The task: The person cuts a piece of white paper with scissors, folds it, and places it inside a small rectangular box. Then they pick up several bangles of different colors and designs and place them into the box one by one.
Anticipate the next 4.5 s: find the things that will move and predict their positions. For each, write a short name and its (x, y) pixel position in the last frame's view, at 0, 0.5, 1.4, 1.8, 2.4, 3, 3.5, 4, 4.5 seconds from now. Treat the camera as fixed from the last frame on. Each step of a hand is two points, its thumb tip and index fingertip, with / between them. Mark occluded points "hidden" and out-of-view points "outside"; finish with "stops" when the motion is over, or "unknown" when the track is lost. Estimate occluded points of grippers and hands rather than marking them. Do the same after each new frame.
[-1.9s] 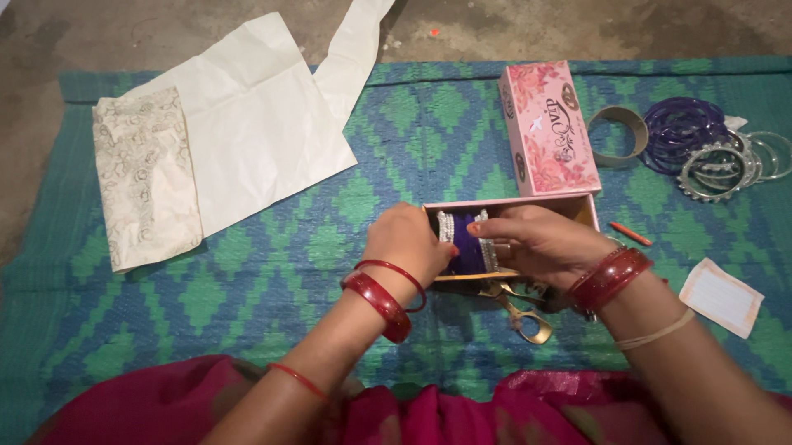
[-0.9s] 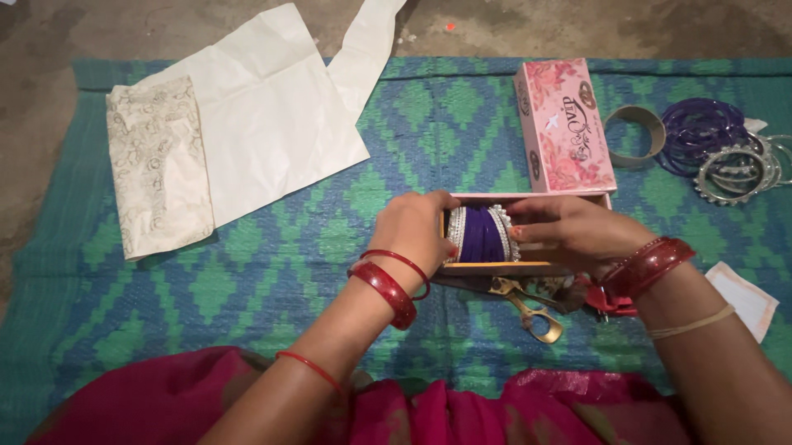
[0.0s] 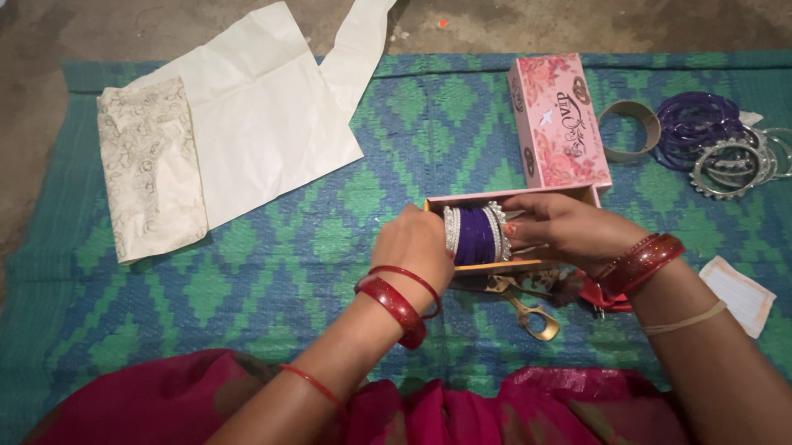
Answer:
thin silver bangle: hidden hidden hidden hidden hidden (614, 271) (614, 271) (619, 256) (551, 184)
left hand: (446, 253)/(429, 238) (452, 246)/(437, 202) (443, 247)/(440, 208) (451, 287)/(450, 171) (452, 259)/(461, 181) (469, 203)/(483, 189) (462, 248)/(480, 218) (454, 239)/(454, 204) (503, 264)/(495, 226)
right hand: (508, 230)/(496, 218) (511, 222)/(503, 214) (502, 226)/(497, 216) (514, 233)/(504, 218) (542, 215)/(542, 204) (707, 223)/(700, 206) (648, 237)/(640, 229) (624, 230)/(626, 222) (589, 179)/(590, 161)

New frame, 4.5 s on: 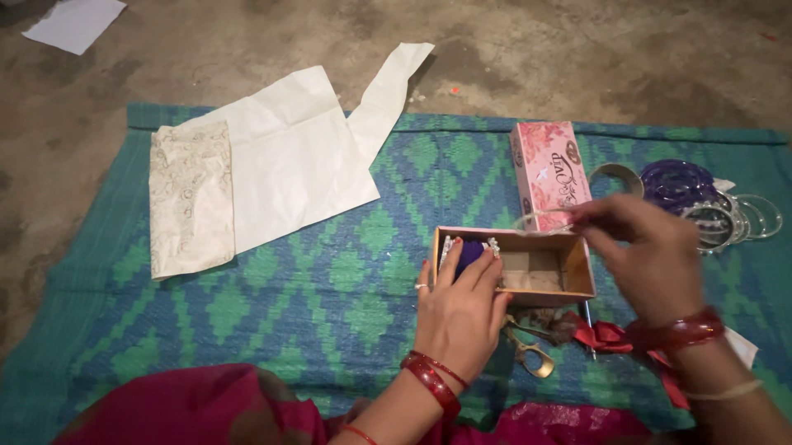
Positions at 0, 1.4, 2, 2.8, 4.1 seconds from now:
thin silver bangle: (547, 222) (503, 242) (515, 254) hidden hidden
ornate studded silver bangle: (495, 255) hidden hidden (504, 265) (579, 265)
left hand: (505, 298)/(498, 263) (504, 312)/(507, 275) (506, 312)/(494, 270) (504, 306)/(508, 281) (498, 313)/(495, 284)
right hand: (580, 224)/(581, 208) (529, 260)/(519, 256) (534, 279)/(526, 263) (507, 258)/(504, 247) (581, 251)/(609, 253)

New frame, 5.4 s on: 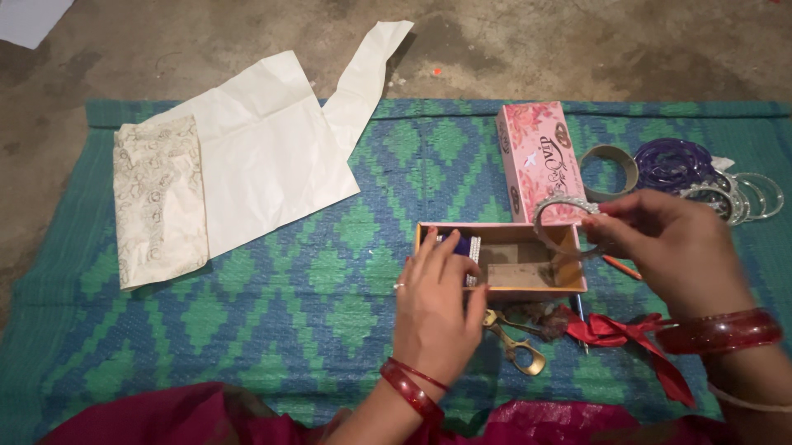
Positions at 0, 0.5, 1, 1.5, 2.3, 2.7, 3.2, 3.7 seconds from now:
ornate studded silver bangle: (568, 227) (532, 251) (494, 259) (482, 263) (480, 271) stops
left hand: (480, 286)/(471, 272) (404, 247)/(406, 239) (410, 250)/(410, 249) (409, 241)/(416, 239) (412, 223)/(418, 220) (422, 229)/(423, 228) (424, 229)/(420, 232) (422, 229)/(416, 232)
right hand: (596, 223)/(600, 216) (545, 246)/(562, 236) (492, 261)/(504, 258) (476, 274)/(483, 248) (592, 227)/(595, 217) (543, 268)/(547, 256) (542, 289)/(558, 292) (563, 242)/(577, 234)

